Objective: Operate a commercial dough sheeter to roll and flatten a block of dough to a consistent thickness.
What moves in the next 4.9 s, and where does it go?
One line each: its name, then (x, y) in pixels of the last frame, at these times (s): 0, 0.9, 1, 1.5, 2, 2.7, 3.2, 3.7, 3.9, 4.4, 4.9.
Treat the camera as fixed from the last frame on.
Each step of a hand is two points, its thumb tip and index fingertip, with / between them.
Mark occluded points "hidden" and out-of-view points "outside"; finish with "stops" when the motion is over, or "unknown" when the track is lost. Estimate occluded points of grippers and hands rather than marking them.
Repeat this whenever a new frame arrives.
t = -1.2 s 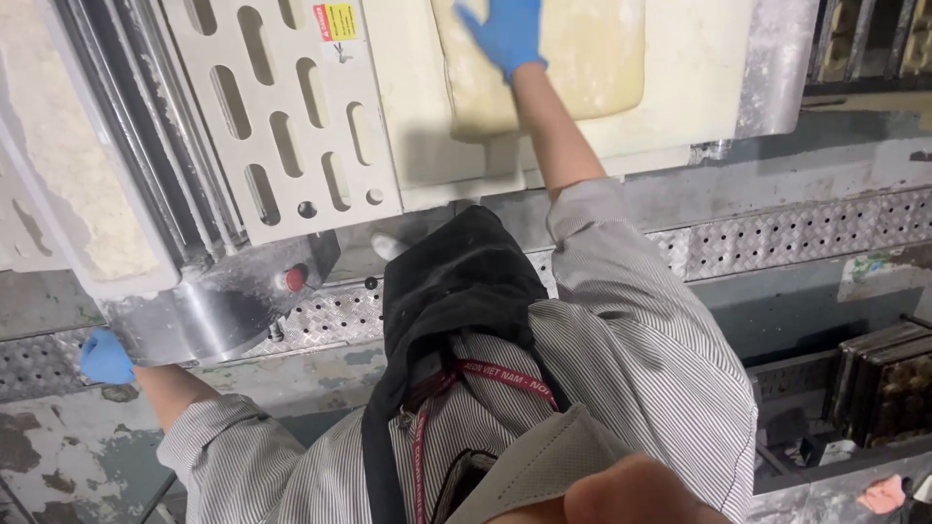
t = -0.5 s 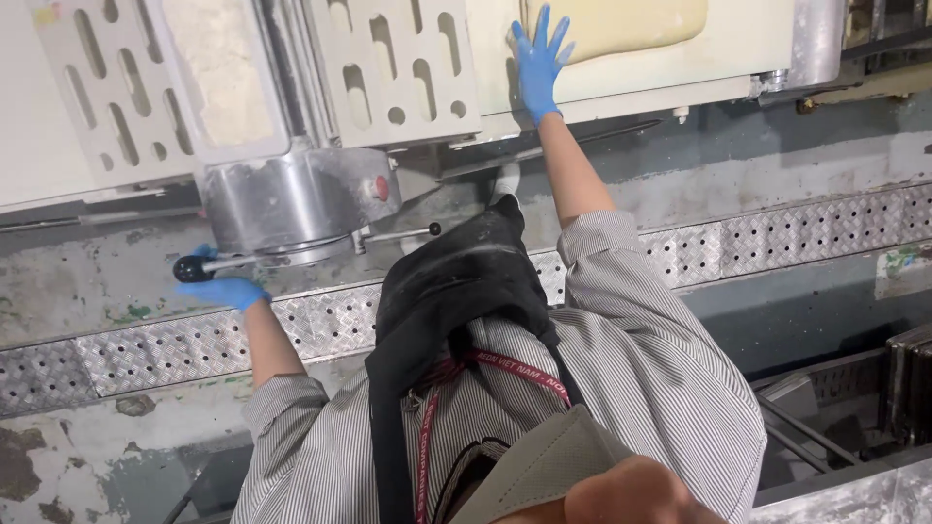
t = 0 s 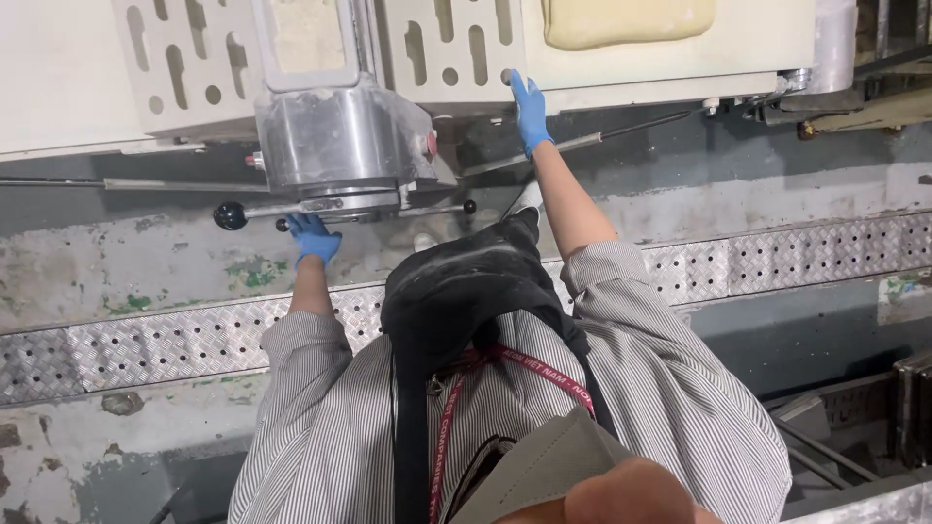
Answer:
thickness lever with large black knob: (236, 215) (215, 202) (211, 203) (201, 201) (192, 198) (145, 194) (149, 191) (161, 187) (170, 189) (170, 200) (179, 193)
control bar with two small black knobs: (379, 215) (366, 210) (366, 210) (366, 210) (355, 206) (345, 193) (350, 194) (357, 193) (357, 199) stops
left hand: (342, 232)/(311, 208) (220, 150)/(239, 169) (214, 149)/(236, 170) (203, 150)/(227, 172) (190, 150)/(217, 170) (151, 141)/(192, 170) (152, 141)/(193, 169) (165, 135)/(205, 168) (198, 138)/(236, 171) (197, 155)/(226, 162) (302, 143)/(275, 126)
right hand: (513, 71)/(508, 72) (537, 59)/(526, 75) (537, 59)/(528, 72) (519, 93)/(523, 90) (430, 203)/(444, 202) (428, 219)/(426, 174) (431, 220)/(428, 174) (432, 215)/(437, 188) (434, 209)/(444, 200) (429, 203)/(439, 195) (426, 200)/(434, 195)

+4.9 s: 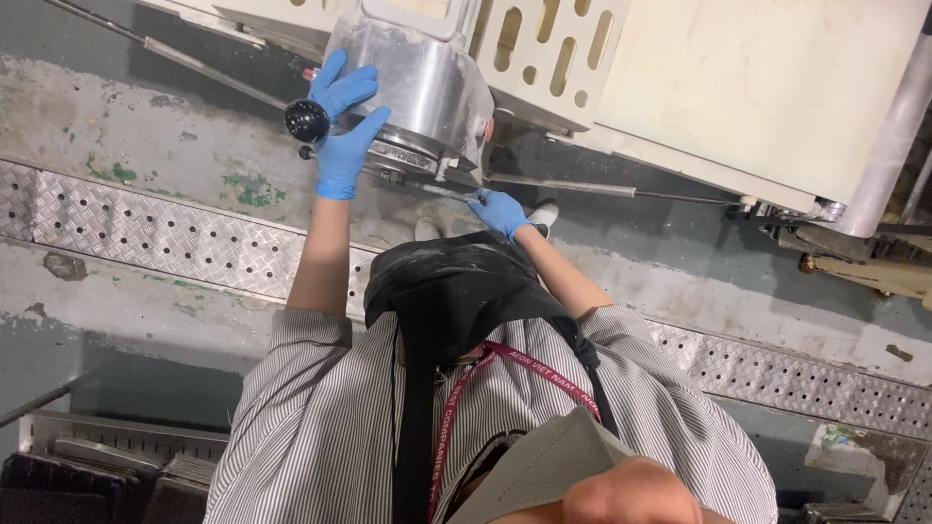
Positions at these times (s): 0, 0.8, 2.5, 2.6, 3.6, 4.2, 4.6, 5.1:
thickness lever with large black knob: (306, 121) (304, 117) (324, 140) (325, 139) (344, 141) (363, 147) (364, 164) (362, 152)
control bar with two small black knobs: (400, 180) (398, 176) (399, 149) (399, 149) (406, 176) (428, 162) stops
left hand: (388, 112)/(373, 89) (385, 109)/(368, 88) (393, 125)/(395, 127) (395, 124)/(396, 125) (392, 116)/(353, 58) (412, 154)/(452, 126) (410, 164)/(450, 142) (407, 157)/(448, 128)
right hand: (467, 202)/(473, 200) (463, 213)/(474, 199) outside outside (463, 199)/(472, 206) (479, 7)/outside unknown

